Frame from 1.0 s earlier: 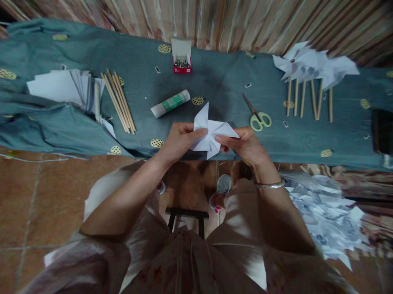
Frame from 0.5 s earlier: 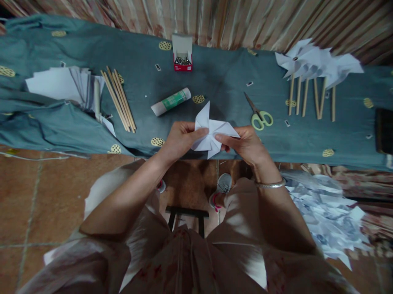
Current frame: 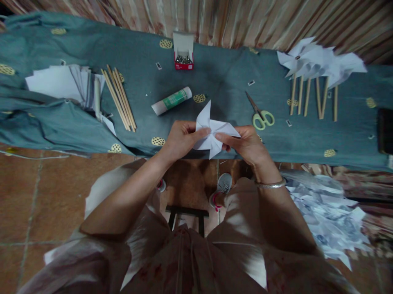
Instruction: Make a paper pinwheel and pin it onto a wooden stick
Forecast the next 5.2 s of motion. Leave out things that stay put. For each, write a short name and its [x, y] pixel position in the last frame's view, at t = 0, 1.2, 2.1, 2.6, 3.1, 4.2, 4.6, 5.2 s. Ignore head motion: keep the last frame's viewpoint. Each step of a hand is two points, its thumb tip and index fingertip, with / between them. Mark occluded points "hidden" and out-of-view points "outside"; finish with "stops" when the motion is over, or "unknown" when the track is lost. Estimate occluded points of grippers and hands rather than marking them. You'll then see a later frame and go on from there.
left hand: [218, 129]/[210, 138] [216, 137]/[210, 139] [217, 142]/[213, 139] [215, 140]/[212, 140] [218, 134]/[214, 135] stops
right hand: [213, 136]/[222, 146] [214, 149]/[222, 154] [212, 149]/[223, 155] [213, 150]/[222, 154] [213, 139]/[216, 137] [213, 135]/[218, 138] stops

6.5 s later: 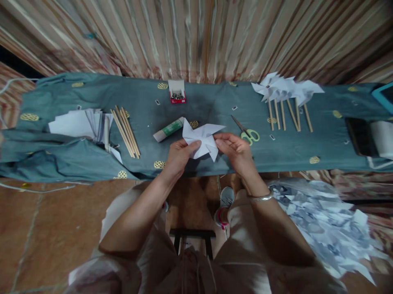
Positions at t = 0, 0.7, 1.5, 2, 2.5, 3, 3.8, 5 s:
white paper pinwheel: [202, 139] [192, 132] [173, 137] [166, 135] [168, 133] [168, 132] [169, 133] [176, 132]
left hand: [205, 141]/[201, 141] [195, 134]/[192, 135] [176, 140]/[176, 142] [168, 136]/[170, 141] [168, 134]/[172, 138] [169, 133]/[172, 138] [171, 134]/[173, 139] [178, 135]/[178, 137]
right hand: [214, 141]/[214, 139] [212, 129]/[206, 134] [187, 126]/[188, 127] [178, 104]/[177, 108] [176, 96]/[174, 101] [175, 95]/[174, 98] [174, 97]/[174, 97] [185, 94]/[183, 94]

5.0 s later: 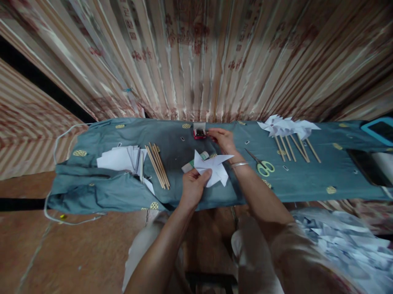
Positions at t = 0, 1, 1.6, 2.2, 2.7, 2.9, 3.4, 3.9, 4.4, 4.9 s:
white paper pinwheel: [211, 167] [217, 165] [227, 180] [238, 169] [239, 170] [238, 170] [234, 169] stops
small metal thumbtack: [207, 132] hidden [245, 170] [262, 171] [244, 178] [242, 177] [236, 176] stops
left hand: [215, 170]/[211, 170] [219, 169]/[215, 167] [233, 185]/[222, 181] [242, 172]/[237, 172] [245, 173]/[238, 173] [244, 173]/[238, 173] [239, 172]/[233, 172] [235, 173]/[231, 170] [241, 175]/[234, 173] [242, 176]/[235, 175]
right hand: [209, 132]/[206, 132] [230, 172]/[223, 172] [247, 172]/[242, 170] [265, 174]/[262, 173] [248, 181]/[243, 183] [245, 180]/[241, 183] [240, 180]/[235, 179] [242, 177]/[239, 179] [238, 178]/[239, 179] [238, 178]/[238, 178]

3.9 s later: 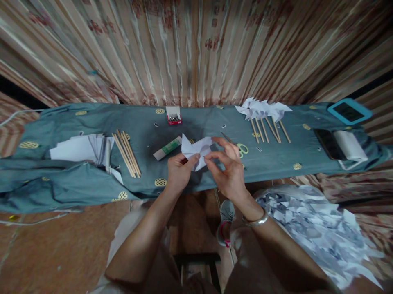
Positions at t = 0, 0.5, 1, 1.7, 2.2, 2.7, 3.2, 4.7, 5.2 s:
small metal thumbtack: [204, 157] [203, 157] [203, 157] [204, 158] [208, 156] [214, 156] hidden hidden hidden
right hand: [208, 159]/[205, 161] [205, 160]/[205, 162] [205, 161]/[204, 160] [205, 161]/[205, 160] [209, 158]/[209, 159] [215, 158]/[216, 159] [220, 155]/[222, 154] [205, 150]/[205, 156] [205, 150]/[205, 156]

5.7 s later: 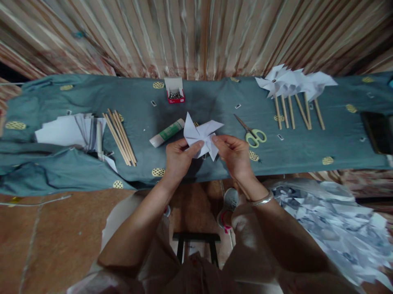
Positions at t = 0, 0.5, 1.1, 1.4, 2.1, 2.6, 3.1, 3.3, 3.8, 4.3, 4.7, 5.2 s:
white paper pinwheel: [203, 138] [201, 138] [189, 131] [188, 132] [191, 131] [191, 131] [194, 134] [195, 134] [203, 139] [207, 142] stops
small metal thumbtack: hidden hidden hidden [221, 141] [213, 145] [214, 152] [213, 153] [213, 153] hidden hidden hidden hidden
left hand: [205, 142]/[203, 139] [202, 142]/[202, 140] [192, 136]/[190, 134] [191, 136]/[188, 133] [194, 138]/[190, 135] [194, 137]/[190, 135] [197, 140]/[193, 136] [197, 140]/[195, 138] [207, 145]/[203, 143] [208, 146]/[205, 146] [210, 148]/[206, 150] [211, 148]/[207, 152]
right hand: [209, 137]/[210, 145] [207, 138]/[209, 147] [233, 123]/[218, 129] [230, 133]/[226, 132] [214, 147]/[210, 149] [218, 153]/[213, 152] [214, 154]/[211, 157] [214, 155]/[210, 155] [228, 138]/[212, 141] [217, 147]/[213, 161] stops

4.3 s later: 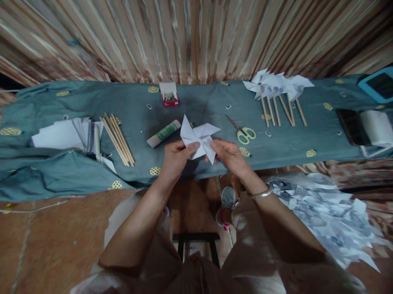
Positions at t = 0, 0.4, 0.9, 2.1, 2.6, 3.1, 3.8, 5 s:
white paper pinwheel: [201, 140] [202, 141] [203, 141] [202, 140] [188, 134] [186, 132] [189, 134] [202, 143]
left hand: [202, 143]/[200, 144] [204, 145]/[201, 148] [204, 145]/[201, 149] [202, 144]/[201, 143] [191, 137]/[189, 134] [188, 135]/[187, 133] [191, 137]/[190, 134] [204, 147]/[203, 147]
right hand: [210, 143]/[207, 157] [212, 142]/[208, 159] [212, 142]/[209, 159] [212, 143]/[206, 159] [223, 139]/[219, 142] [208, 151]/[204, 151] [210, 149]/[209, 151] [204, 150]/[204, 150]

